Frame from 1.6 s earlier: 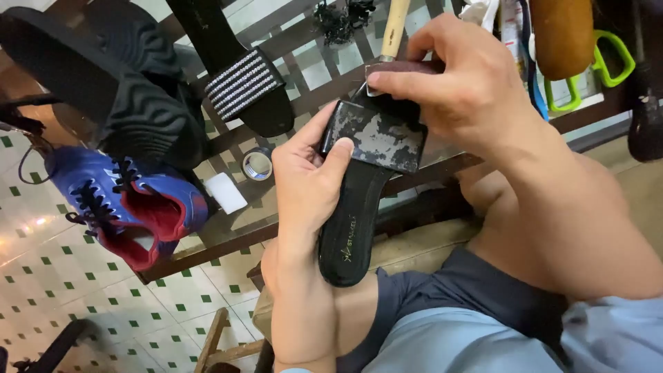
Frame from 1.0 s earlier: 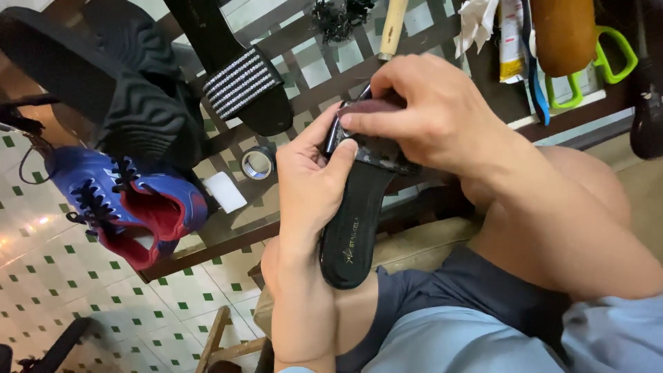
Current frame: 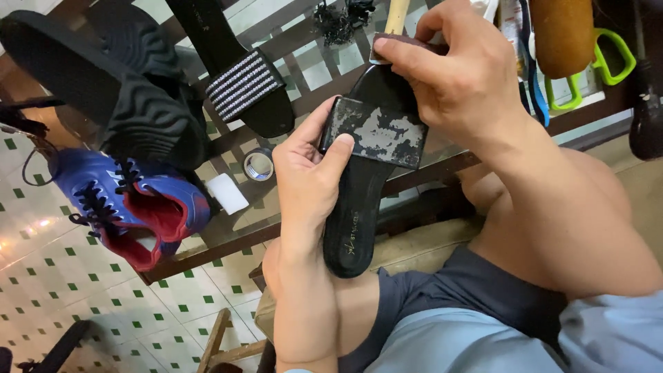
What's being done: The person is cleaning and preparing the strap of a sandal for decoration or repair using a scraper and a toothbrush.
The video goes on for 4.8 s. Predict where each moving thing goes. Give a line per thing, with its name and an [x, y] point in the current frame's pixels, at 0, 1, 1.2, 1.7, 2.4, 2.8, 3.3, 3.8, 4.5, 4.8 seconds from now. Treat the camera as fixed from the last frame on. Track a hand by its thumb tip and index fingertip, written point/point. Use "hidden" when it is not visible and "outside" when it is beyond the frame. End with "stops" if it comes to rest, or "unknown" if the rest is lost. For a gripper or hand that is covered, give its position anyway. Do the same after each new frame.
black sandal with peeling strap: [366, 168] [364, 167] [372, 170] [380, 168] [369, 164] [369, 163] [373, 168] [369, 164] stops
folded reddish-brown sandpaper: [399, 45] [391, 43] [388, 42] [393, 38] [372, 117] [378, 112] [392, 73] [376, 120] [386, 93] [380, 101]
left hand: [347, 134]/[341, 98] [348, 135]/[342, 97] [349, 138]/[367, 137] [348, 147]/[367, 160] [329, 115]/[390, 126] [322, 111]/[396, 116] [336, 113]/[399, 104] [332, 111]/[400, 118] [330, 112]/[389, 128] [328, 110]/[384, 115]
right hand: [404, 49]/[383, 41] [402, 47]/[381, 38] [405, 51]/[388, 30] [414, 44]/[394, 25] [366, 132]/[352, 120] [380, 121]/[356, 119] [394, 73]/[372, 77] [371, 137]/[355, 127] [371, 96]/[361, 93] [377, 107]/[355, 109]

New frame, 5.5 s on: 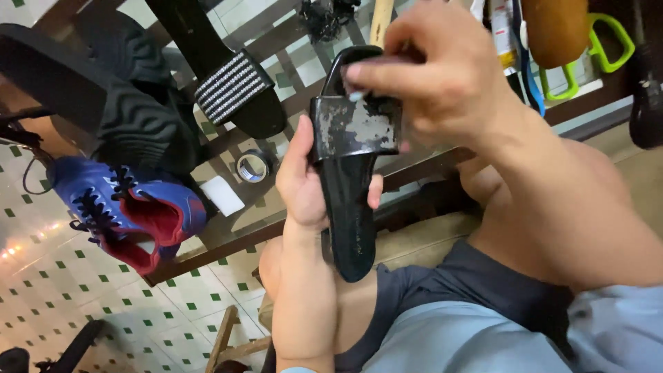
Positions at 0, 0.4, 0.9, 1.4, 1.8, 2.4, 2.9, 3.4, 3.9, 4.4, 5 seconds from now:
black sandal with peeling strap: [349, 164] [347, 161] [352, 163] [353, 163] [355, 161] [356, 160] [352, 163] [352, 160] [351, 155] [332, 148] [349, 157]
folded reddish-brown sandpaper: [375, 65] [376, 61] [361, 93] [359, 115] [362, 90] [362, 83] [359, 123] [363, 90] [386, 18] [365, 51] [352, 112]
left hand: [305, 118]/[372, 111] [301, 120]/[364, 115] [308, 116]/[369, 120] [309, 117]/[383, 119] [312, 114]/[376, 121] [315, 115]/[378, 130] [308, 117]/[391, 123] [307, 119]/[370, 129] [291, 130]/[378, 116] [267, 135]/[337, 91] [294, 119]/[380, 123]
right hand: [373, 94]/[354, 74] [407, 61]/[355, 67] [358, 96]/[335, 102] [353, 133]/[331, 129] [370, 88]/[338, 101] [368, 80]/[339, 92] [362, 138]/[334, 134] [377, 89]/[343, 99] [418, 18]/[394, 10] [389, 51]/[374, 28] [345, 114]/[323, 119]

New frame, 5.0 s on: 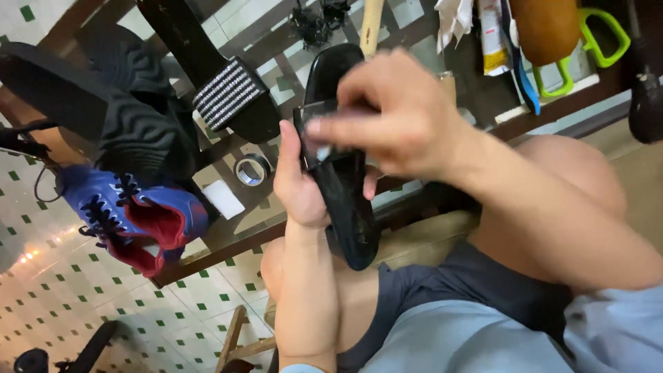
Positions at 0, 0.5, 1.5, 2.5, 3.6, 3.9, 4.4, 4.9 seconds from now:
black sandal with peeling strap: [339, 161] [344, 163] [341, 176] [340, 172] [340, 165] [343, 164] [304, 166] [300, 170]
folded reddish-brown sandpaper: [337, 118] [340, 110] [331, 142] [330, 135] [332, 82] [342, 53] [373, 43] [338, 90]
left hand: [284, 125]/[368, 127] [289, 122]/[363, 128] [290, 118]/[360, 143] [291, 118]/[360, 138] [289, 123]/[358, 126] [290, 123]/[367, 131] [219, 159]/[310, 82] [264, 190]/[286, 150]
right hand: [330, 120]/[308, 126] [330, 123]/[310, 121] [322, 148]/[306, 151] [338, 171]/[309, 145] [350, 65]/[324, 72] [371, 45]/[346, 40] [393, 35]/[392, 76] [325, 126]/[318, 90]

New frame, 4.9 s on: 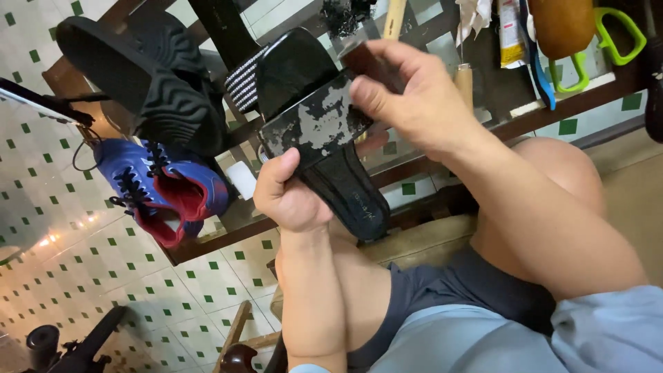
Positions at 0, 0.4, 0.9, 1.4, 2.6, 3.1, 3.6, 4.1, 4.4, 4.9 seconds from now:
black sandal with peeling strap: [323, 137] [334, 120] [357, 123] [358, 116] [362, 101] [349, 113] [355, 108] [420, 42] [419, 38] [373, 91]
folded reddish-brown sandpaper: [365, 62] [374, 63] [386, 40] [386, 39] [401, 30] [392, 53] [394, 46] [402, 34] [408, 27] [416, 14]
left hand: [288, 154]/[312, 117] [313, 118]/[293, 117] [261, 124]/[279, 113] [302, 123]/[301, 110] [315, 111]/[287, 99] [297, 110]/[300, 112] [295, 106]/[306, 122] [291, 60]/[309, 70] [324, 53]/[322, 26] [334, 75]/[314, 57]
right hand: [351, 92]/[346, 65] [343, 113]/[347, 91] [360, 85]/[371, 82] [360, 86]/[373, 82] [367, 73]/[378, 70] [353, 98]/[370, 86] [359, 85]/[375, 82] outside outside [380, 60]/[389, 52]

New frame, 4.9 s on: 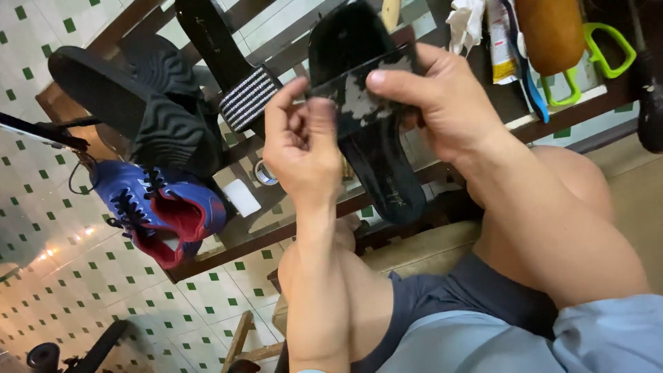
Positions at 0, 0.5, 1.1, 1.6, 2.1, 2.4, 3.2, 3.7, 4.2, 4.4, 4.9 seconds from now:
black sandal with peeling strap: [365, 114] [352, 133] [376, 104] [378, 105] [371, 121] [366, 113] [349, 151] [358, 153] [364, 153] [368, 155] [364, 158]
folded reddish-brown sandpaper: [405, 38] [379, 56] hidden hidden hidden hidden [334, 103] [335, 110] [353, 94] [367, 62] [351, 96]
left hand: [325, 102]/[305, 82] [278, 140]/[288, 110] [285, 141]/[314, 116] [369, 256]/[366, 263] [308, 197]/[321, 199] [356, 113]/[348, 101] [338, 133]/[322, 114] [346, 135]/[331, 112] [354, 138]/[342, 112] stops
right hand: [370, 83]/[379, 74] [357, 93]/[372, 96] [389, 48]/[401, 65] [406, 54]/[431, 62] [382, 68]/[406, 75] [373, 73]/[391, 76] [340, 100]/[322, 108] [348, 96]/[337, 108] [354, 107]/[350, 112] [377, 55]/[360, 83] [345, 98]/[352, 113]

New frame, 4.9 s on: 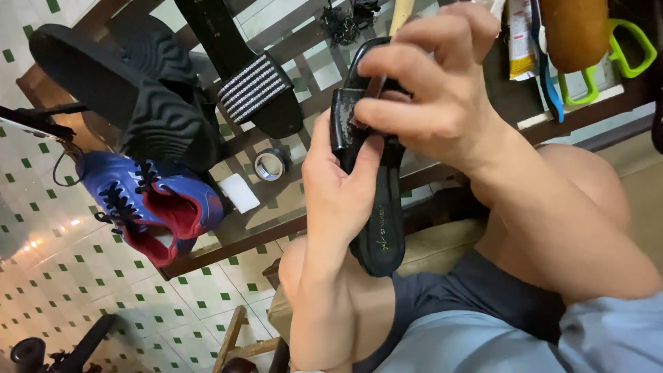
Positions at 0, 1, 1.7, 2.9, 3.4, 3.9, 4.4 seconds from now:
black sandal with peeling strap: [379, 157] [385, 155] [386, 160] [383, 174] stops
folded reddish-brown sandpaper: [373, 90] [388, 61] [387, 95] [386, 80] [379, 92] [378, 107] [390, 68]
left hand: [374, 137]/[358, 105] [376, 141]/[361, 112] [381, 135]/[362, 108] [377, 156]/[373, 126] [375, 157]/[372, 124] [377, 145]/[368, 119] [374, 153]/[368, 126]
right hand: [368, 92]/[371, 109] [384, 57]/[376, 83] [369, 101]/[367, 116] [367, 93]/[378, 103] [364, 88]/[380, 117] [368, 125]/[373, 134] [382, 77]/[389, 96]

